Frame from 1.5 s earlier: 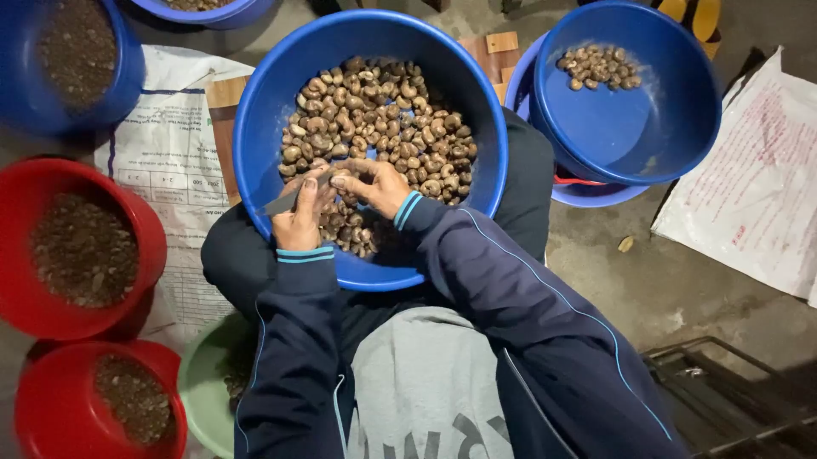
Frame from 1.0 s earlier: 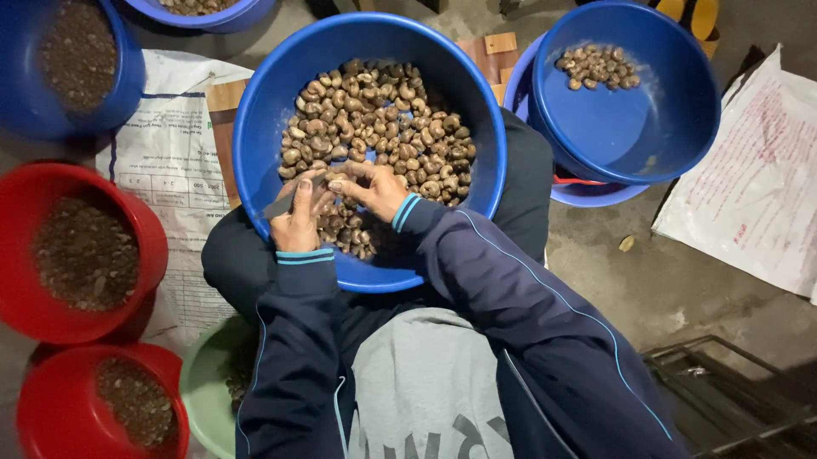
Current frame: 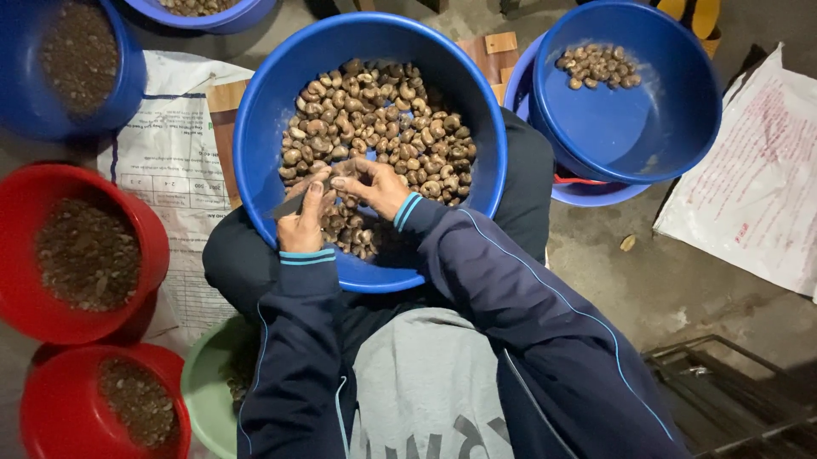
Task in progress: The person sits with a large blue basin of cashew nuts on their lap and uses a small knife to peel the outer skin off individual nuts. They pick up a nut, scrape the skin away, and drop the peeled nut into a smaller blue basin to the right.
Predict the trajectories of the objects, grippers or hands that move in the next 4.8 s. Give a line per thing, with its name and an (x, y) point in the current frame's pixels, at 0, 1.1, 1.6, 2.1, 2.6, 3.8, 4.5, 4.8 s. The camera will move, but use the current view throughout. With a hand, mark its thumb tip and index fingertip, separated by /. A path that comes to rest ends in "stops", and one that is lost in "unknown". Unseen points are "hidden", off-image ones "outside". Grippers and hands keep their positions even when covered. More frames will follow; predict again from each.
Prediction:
cashew nut: (338, 180) (340, 182) (337, 183) (394, 138) hidden hidden hidden hidden
left hand: (317, 183)/(322, 174) (318, 185)/(324, 177) (316, 180)/(323, 172) (314, 184)/(318, 178) (312, 186)/(315, 182) (312, 183)/(320, 176) (323, 161)/(332, 175) (331, 178)/(334, 169)
right hand: (339, 181)/(338, 172) (340, 182)/(349, 160) (338, 185)/(350, 163) (390, 140)/(390, 121) (601, 131)/(609, 135) (368, 198)/(362, 191) (344, 191)/(351, 180) (351, 193)/(348, 168)

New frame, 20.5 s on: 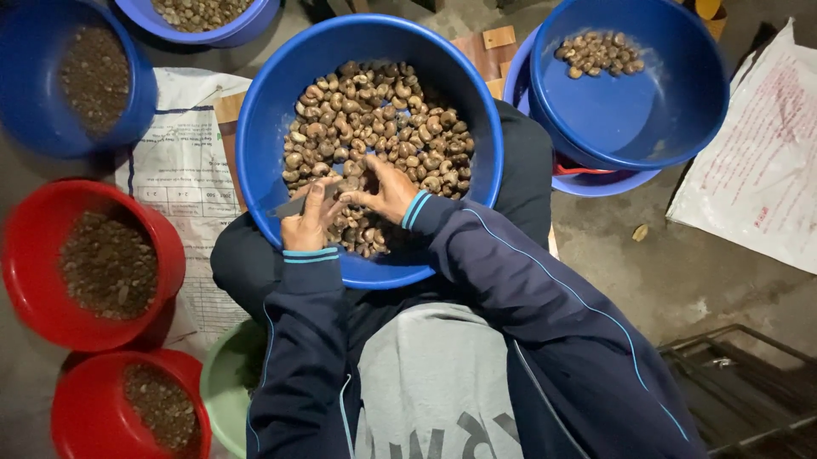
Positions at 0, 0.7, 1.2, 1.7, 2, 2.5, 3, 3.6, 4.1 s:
small knife: (297, 203) (297, 203) (301, 204) (302, 212) (306, 212) (305, 202) (304, 201) (314, 206) (306, 206)
cashew nut: (345, 191) (345, 191) (349, 191) (422, 170) (470, 156) (561, 130) hidden hidden hidden
right hand: (340, 198)/(354, 170) (345, 196)/(359, 171) (348, 197)/(355, 173) (569, 105)/(585, 91) (606, 143)/(623, 132) (391, 181)/(361, 162) (373, 194)/(372, 186) (357, 174)/(351, 164) (343, 195)/(347, 175)

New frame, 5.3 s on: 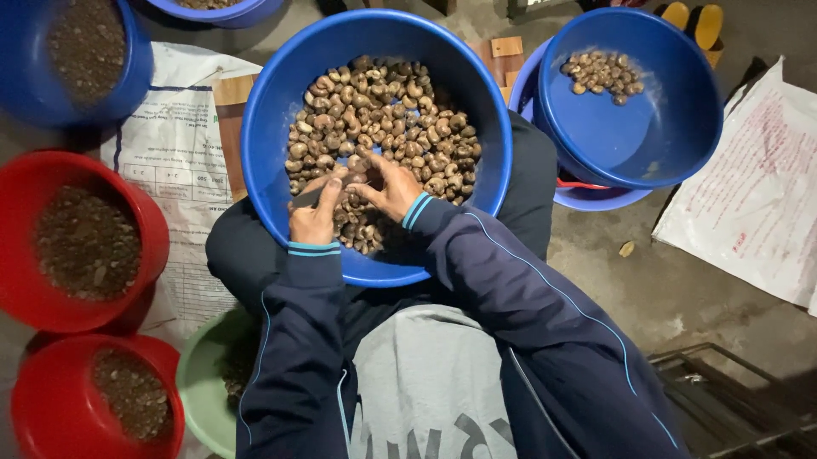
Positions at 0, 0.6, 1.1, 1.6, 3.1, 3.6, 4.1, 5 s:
small knife: (313, 196) (313, 198) (310, 200) (310, 199) (301, 194) (311, 182) (316, 183) (330, 190)
left hand: (337, 180)/(341, 175) (336, 181)/(341, 173) (336, 182)/(343, 172) (336, 183)/(343, 173) (311, 181)/(324, 175) (327, 175)/(333, 167) (333, 172)/(336, 163) (347, 178)/(351, 169)
right hand: (353, 189)/(357, 169) (354, 187)/(356, 168) (358, 183)/(358, 163) (355, 187)/(361, 165) (606, 168)/(613, 157) (393, 169)/(369, 147) (375, 183)/(370, 172) (377, 155)/(371, 154)

